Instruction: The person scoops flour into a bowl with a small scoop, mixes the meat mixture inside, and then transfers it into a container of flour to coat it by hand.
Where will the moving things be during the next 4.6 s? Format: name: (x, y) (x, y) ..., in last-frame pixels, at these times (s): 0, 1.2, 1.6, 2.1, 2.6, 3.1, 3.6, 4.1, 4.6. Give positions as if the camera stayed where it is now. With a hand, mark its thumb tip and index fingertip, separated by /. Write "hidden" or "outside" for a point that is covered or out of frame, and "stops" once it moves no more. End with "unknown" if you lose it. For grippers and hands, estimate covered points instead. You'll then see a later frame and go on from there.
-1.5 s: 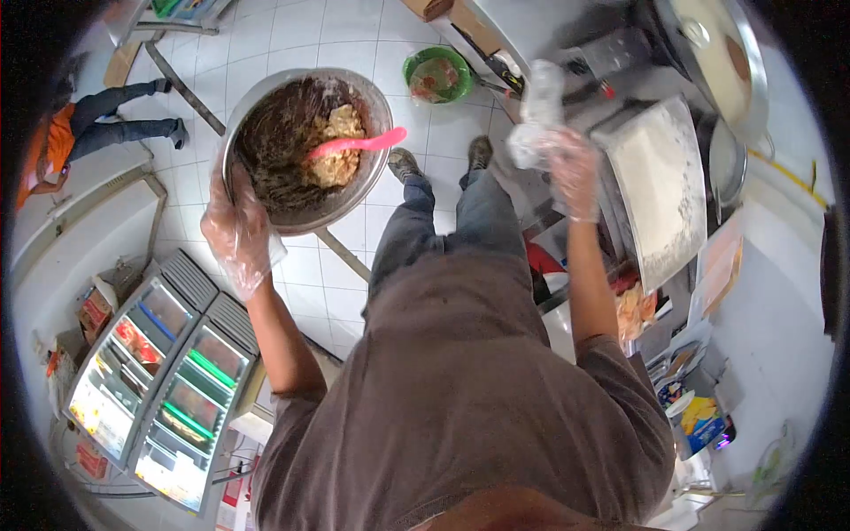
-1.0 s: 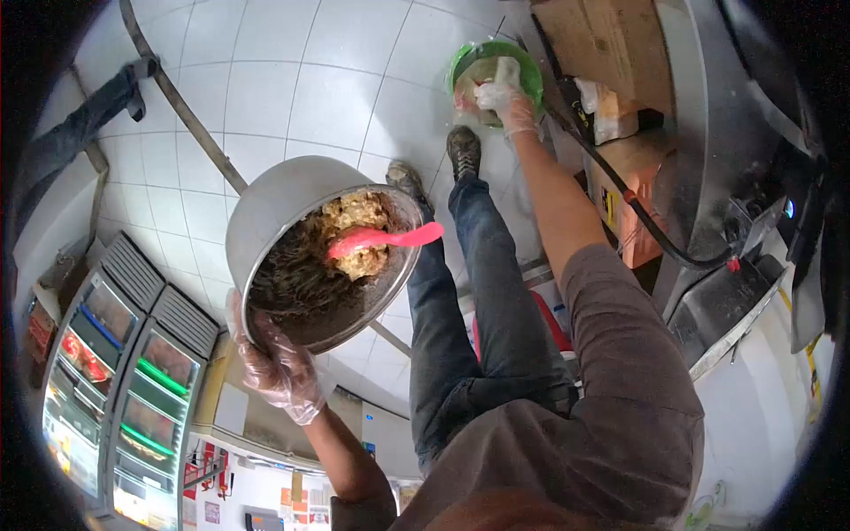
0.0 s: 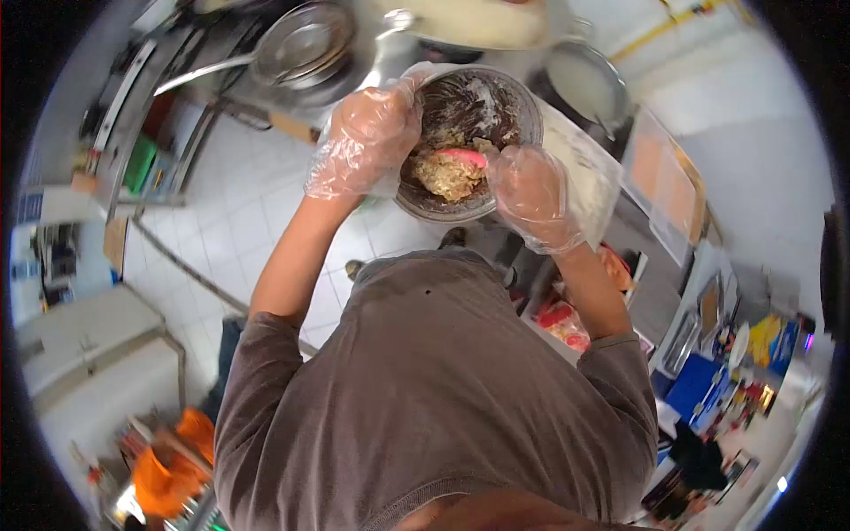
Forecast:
steel mixing bowl: (469, 142) (551, 133) (521, 89) (496, 124) (522, 191) (587, 355) (533, 391) (555, 395) (585, 391)
pink plastic spoon: (467, 157) (497, 136) (471, 166) (498, 155) (517, 216) (567, 347) (518, 378) (543, 381) (573, 384)
lump of meat mixture: (446, 173) (447, 114) (528, 172) stops
left hand: (420, 98)/(422, 81) (491, 99)/(532, 100) (458, 63)/(501, 62) (456, 83)/(482, 72) (510, 127)/(522, 115) (638, 158)/(630, 150) (600, 151)/(593, 152) (569, 147)/(563, 148) (519, 138)/(520, 141)
right hand: (501, 171)/(493, 154) (484, 138)/(486, 130) (487, 186)/(490, 171) (493, 184)/(509, 164) (540, 209)/(551, 200) (562, 375)/(568, 373) (515, 385)/(516, 382) (530, 400)/(526, 382) (570, 352)/(573, 350)

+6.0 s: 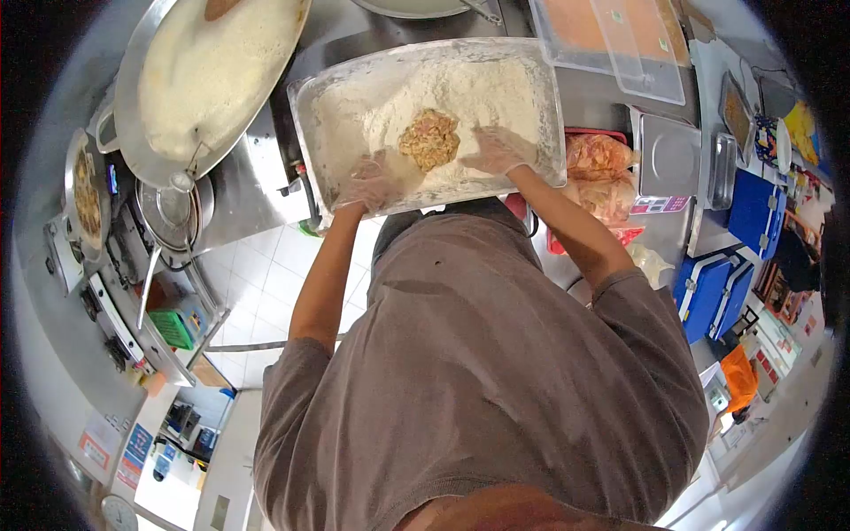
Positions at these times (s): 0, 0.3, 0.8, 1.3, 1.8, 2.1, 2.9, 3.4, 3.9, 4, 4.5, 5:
lump of meat mixture: (429, 139) (430, 141) (422, 149) hidden hidden hidden (428, 134) (418, 128) (431, 122) (430, 122) (422, 126) (434, 130)
left hand: (404, 182)/(386, 157) (413, 181)/(389, 153) (412, 161)/(403, 146) (406, 144)/(403, 135) (419, 172)/(400, 161) (425, 160)/(406, 138) (424, 130)/(412, 124) (414, 117)/(388, 127) (383, 145)/(378, 131) (387, 146)/(383, 125) (405, 112)/(394, 119) (373, 144)/(359, 125)
right hand: (464, 161)/(474, 130) (458, 170)/(469, 134) (444, 151)/(466, 119) (463, 128)/(473, 111) (448, 169)/(463, 136) (452, 140)/(469, 118) (428, 124)/(442, 121) (417, 113)/(433, 108) (461, 118)/(481, 105) (459, 117)/(481, 101) (428, 117)/(449, 111) (477, 114)/(482, 104)

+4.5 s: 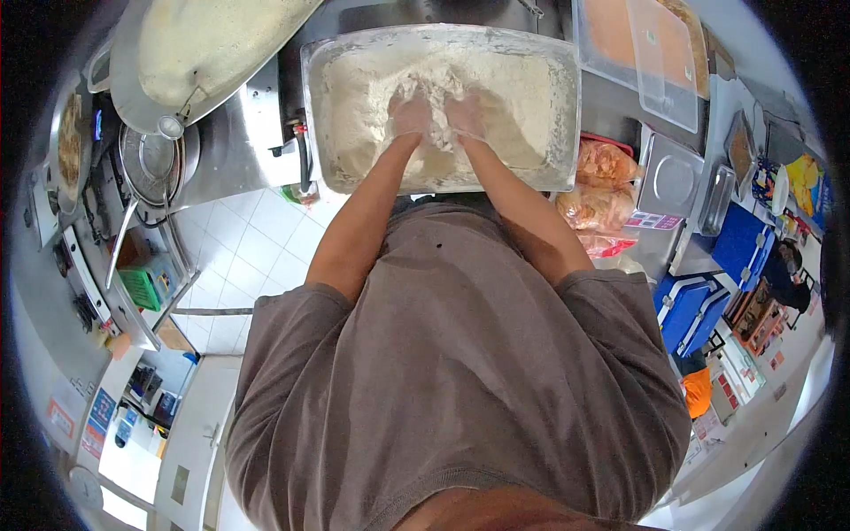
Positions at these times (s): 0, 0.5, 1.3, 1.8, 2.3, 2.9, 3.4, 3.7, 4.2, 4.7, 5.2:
lump of meat mixture: (436, 104) (447, 109) (447, 109) (441, 100) (456, 106) (439, 101) (447, 113) (446, 114) (432, 95) (444, 95) (452, 108)
left hand: (420, 86)/(406, 92) (380, 114)/(368, 93) (383, 110)/(357, 102) (420, 161)/(426, 152) (403, 114)/(407, 102) (426, 90)/(422, 86) (411, 116)/(394, 109) (419, 104)/(400, 103) (440, 127)/(429, 116) (402, 124)/(388, 104) (411, 104)/(393, 88)
right hand: (445, 95)/(465, 93) (493, 102)/(499, 93) (511, 101)/(524, 90) (441, 115)/(443, 110) (484, 124)/(481, 110) (446, 94)/(472, 87) (479, 101)/(491, 92) (476, 101)/(482, 90) (430, 139)/(447, 103) (476, 113)/(489, 94) (479, 95)/(491, 73)

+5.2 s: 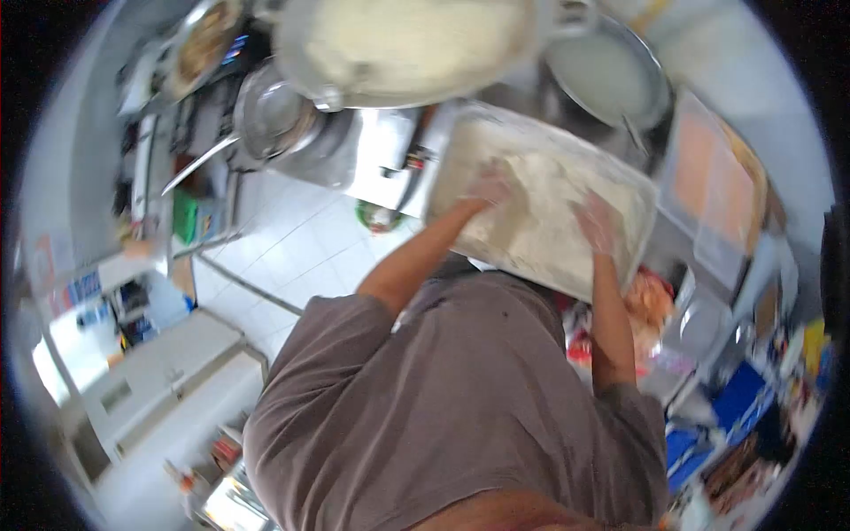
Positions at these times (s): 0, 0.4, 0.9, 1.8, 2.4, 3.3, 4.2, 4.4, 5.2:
lump of meat mixture: (545, 206) (535, 187) (546, 193) (539, 195) (535, 197) (536, 203) (531, 199) (530, 203) (526, 213)
left hand: (513, 188)/(502, 167) (538, 196)/(533, 184) (518, 192)/(501, 170) (518, 206)/(513, 183) (498, 204)/(499, 186) (521, 231)/(521, 189) (515, 227)/(522, 200) (507, 220)/(518, 186) (499, 216)/(506, 189)
right hand: (572, 204)/(587, 188) (548, 198)/(567, 176) (571, 213)/(578, 193) (556, 219)/(563, 198) (562, 242)/(564, 217) (548, 224)/(554, 201) (543, 220)/(545, 205) (548, 217)/(552, 200) (549, 236)/(552, 219)

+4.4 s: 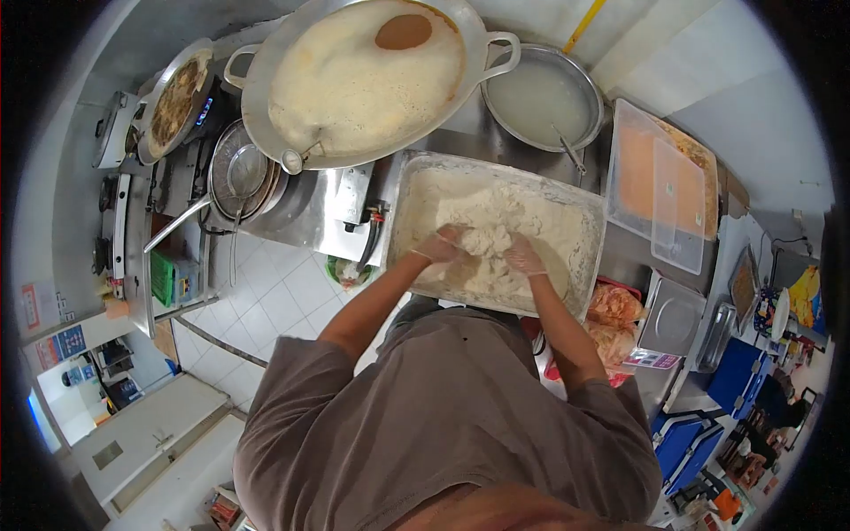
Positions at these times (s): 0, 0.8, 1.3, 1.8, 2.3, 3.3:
right hand: (504, 250)/(506, 233) (508, 268)/(509, 251) (519, 262)/(524, 249) (525, 268)/(527, 250) (519, 258)/(516, 237) (509, 263)/(511, 248)

